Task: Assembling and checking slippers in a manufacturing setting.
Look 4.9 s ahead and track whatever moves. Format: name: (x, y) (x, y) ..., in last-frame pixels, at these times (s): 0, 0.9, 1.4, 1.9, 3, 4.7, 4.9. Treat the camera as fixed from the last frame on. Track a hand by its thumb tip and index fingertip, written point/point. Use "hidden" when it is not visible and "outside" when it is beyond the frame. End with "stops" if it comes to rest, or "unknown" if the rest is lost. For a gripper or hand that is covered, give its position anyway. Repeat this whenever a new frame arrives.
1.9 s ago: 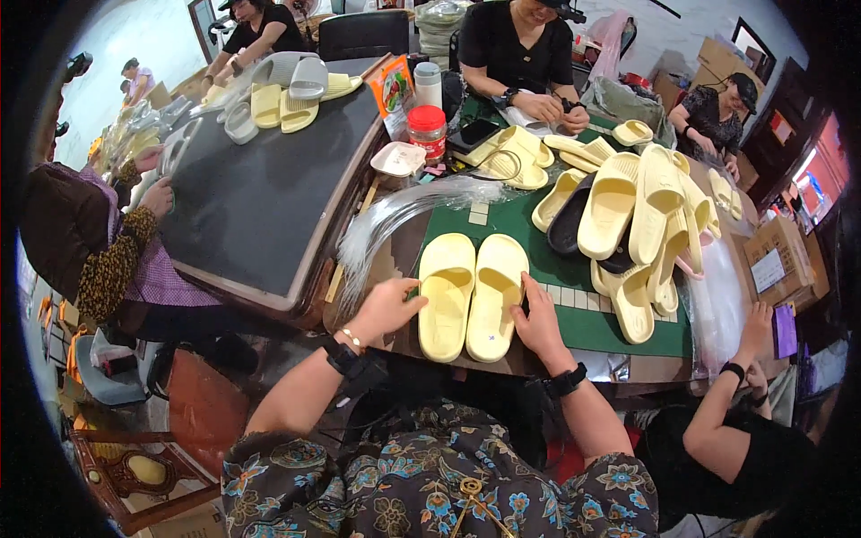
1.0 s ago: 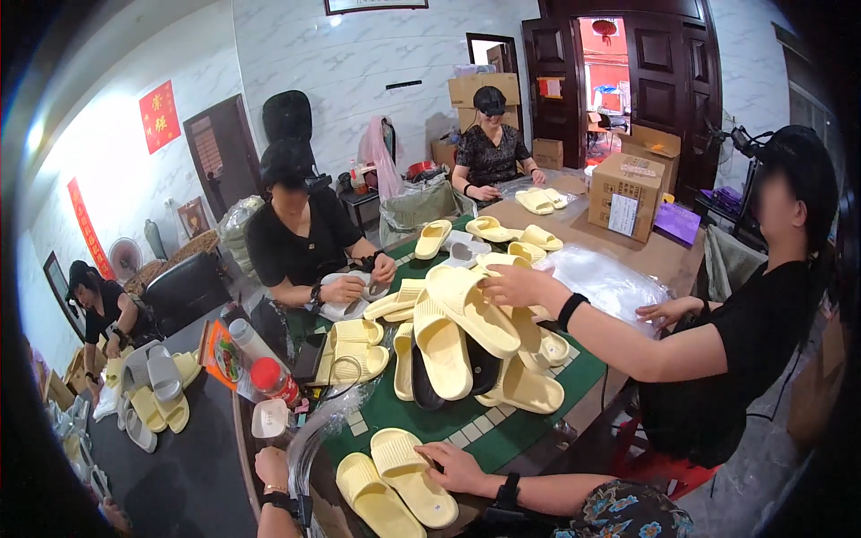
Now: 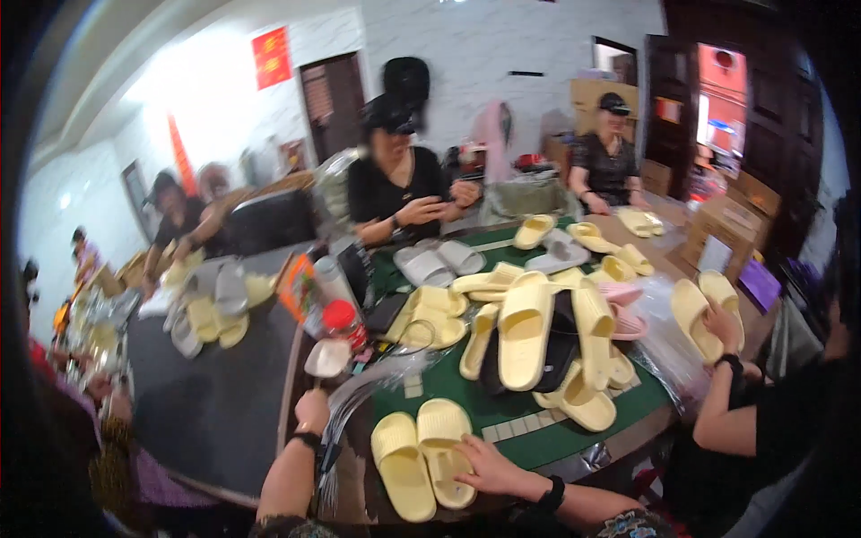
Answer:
pair of yellow slippers: (424, 457) (411, 459) (411, 459) (411, 459) (423, 455) (435, 476) (432, 484)
thin clear plastic tie: hidden (293, 374) (380, 449) (414, 476) (422, 456) (424, 411) (426, 426)
left hand: (322, 398)/(322, 401) (277, 356)/(277, 359) (364, 434)/(364, 434) (391, 459)/(396, 463) (407, 469)/(396, 472) (400, 419)/(401, 419) (410, 425)/(412, 422)
right hand: (454, 478)/(452, 448) (483, 447)/(478, 433) (408, 466)/(398, 430) (442, 486)/(446, 484) (455, 463)/(447, 442) (447, 414)/(444, 409) (438, 425)/(437, 421)

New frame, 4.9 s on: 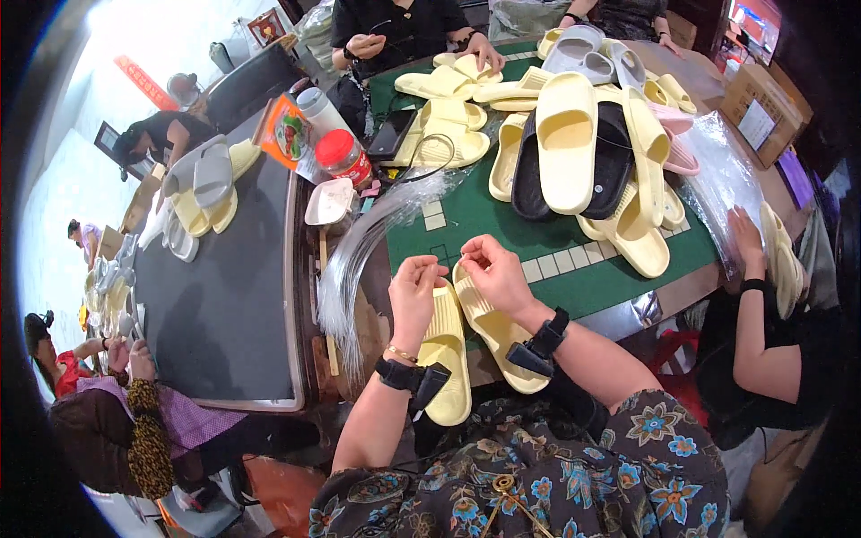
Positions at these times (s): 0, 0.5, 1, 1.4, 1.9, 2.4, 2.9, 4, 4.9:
pair of yellow slippers: (467, 339) (469, 346) (470, 348) (470, 347) (472, 346) (472, 341) (469, 332) (502, 306) (668, 171)
left hand: (434, 265)/(435, 260) (438, 268)/(442, 266) (438, 270)/(445, 266) (443, 271)/(446, 267) (451, 274)/(450, 272) (455, 278)/(453, 274) (356, 311)/(337, 306) (353, 347)/(346, 352) (392, 325)/(387, 302)
right hand: (467, 261)/(465, 256) (458, 271)/(459, 268) (459, 273)/(460, 271) (458, 273)/(460, 272) (463, 275)/(465, 273) (465, 267)/(461, 262) (484, 346)/(510, 341) (521, 307)/(540, 313) (693, 175)/(700, 154)

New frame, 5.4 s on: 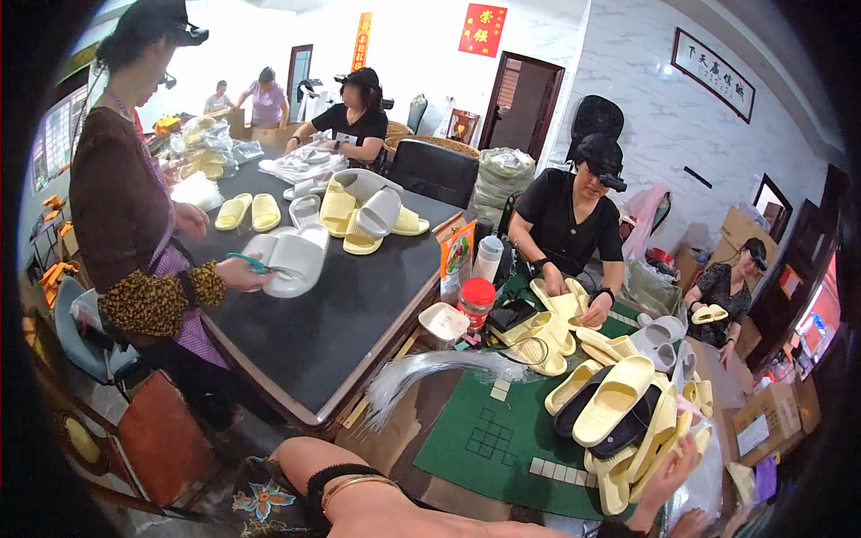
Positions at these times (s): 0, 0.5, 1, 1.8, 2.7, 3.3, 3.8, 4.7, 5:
pair of light gray slippers: (285, 260) (285, 260) (294, 281) (299, 288) (508, 465) (488, 463) stops
thin clear plastic tie: hidden hidden hidden hidden hidden hidden hidden (418, 357) (435, 362)
right hand: (674, 457)/(685, 440) (510, 476)/(508, 474) (515, 476)/(514, 471) (520, 475)/(517, 476) (526, 491)/(536, 477) (532, 478)/(536, 465) (534, 480)/(536, 469) (532, 482)/(533, 473) (540, 478)/(539, 469)

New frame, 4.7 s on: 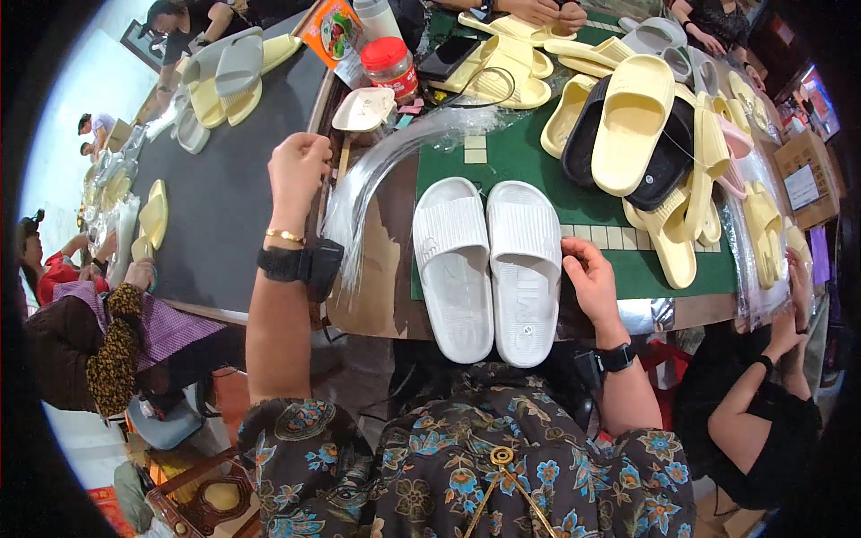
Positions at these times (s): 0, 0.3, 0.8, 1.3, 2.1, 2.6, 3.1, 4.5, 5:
thin clear plastic tie: (344, 172) (341, 172) (492, 292) (495, 356) (491, 294) (496, 262) (495, 257) (487, 177) (487, 187)
left hand: (322, 141)/(324, 145) (290, 120)/(294, 123) (469, 313)/(481, 302) (453, 390)/(464, 378) (457, 324)/(463, 314) (459, 289)/(473, 268) (479, 280)/(474, 268) (451, 179)/(449, 177) (477, 193)/(475, 191)
right hand: (567, 260)/(564, 246) (574, 254)/(569, 241) (510, 312)/(509, 286) (520, 375)/(527, 371) (517, 310)/(518, 307) (539, 294)/(531, 265) (527, 298)/(528, 258) (524, 168)/(525, 177) (498, 189)/(494, 187)

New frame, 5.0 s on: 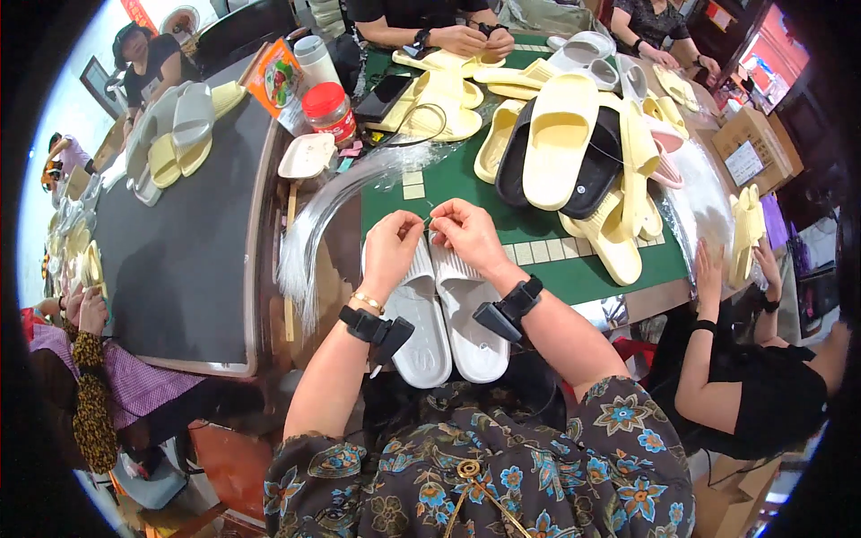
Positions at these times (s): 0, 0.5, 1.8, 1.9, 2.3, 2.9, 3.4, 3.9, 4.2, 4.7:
right hand: (438, 220)/(435, 218) (436, 221)/(435, 220) (428, 229)/(428, 229) stops

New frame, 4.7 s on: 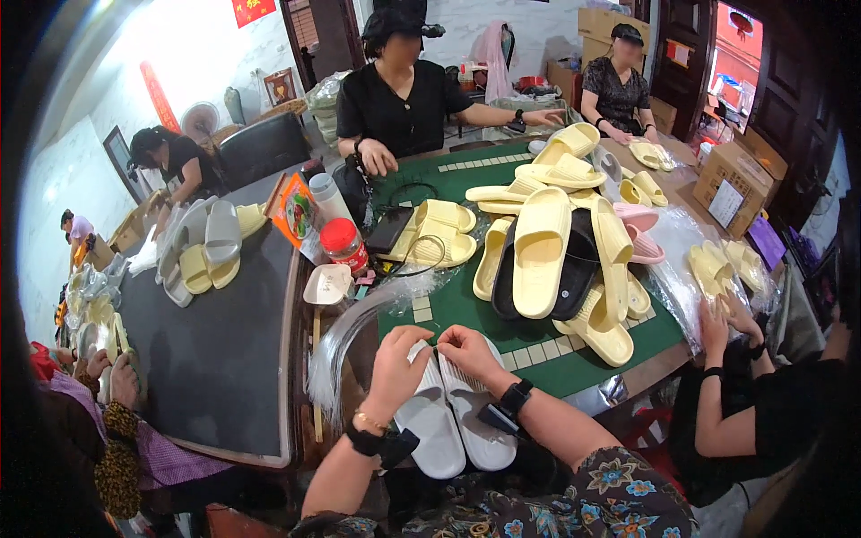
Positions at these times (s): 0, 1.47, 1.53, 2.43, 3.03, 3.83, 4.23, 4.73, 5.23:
pair of light gray slippers: (452, 410) (452, 410) (452, 410) (545, 322) (645, 295) stops
pair of yellow slippers: hidden hidden hidden hidden (177, 351) (177, 351) (177, 351) (189, 340) (344, 393)
left hand: (427, 349)/(426, 336) (448, 416)/(445, 377) (425, 402)/(417, 369) (374, 392)/(374, 381) (411, 390)/(399, 374) (366, 386)/(356, 374) (206, 371)/(211, 374) (178, 384)/(184, 376) (271, 391)/(278, 378)
right hand: (440, 348)/(441, 348) (477, 334)/(472, 327) (479, 354)/(477, 352) (583, 332)/(583, 306) (621, 262)/(615, 266) (508, 380)/(510, 381) (501, 388)/(505, 388) (502, 389)/(506, 388) (485, 359)/(485, 323)

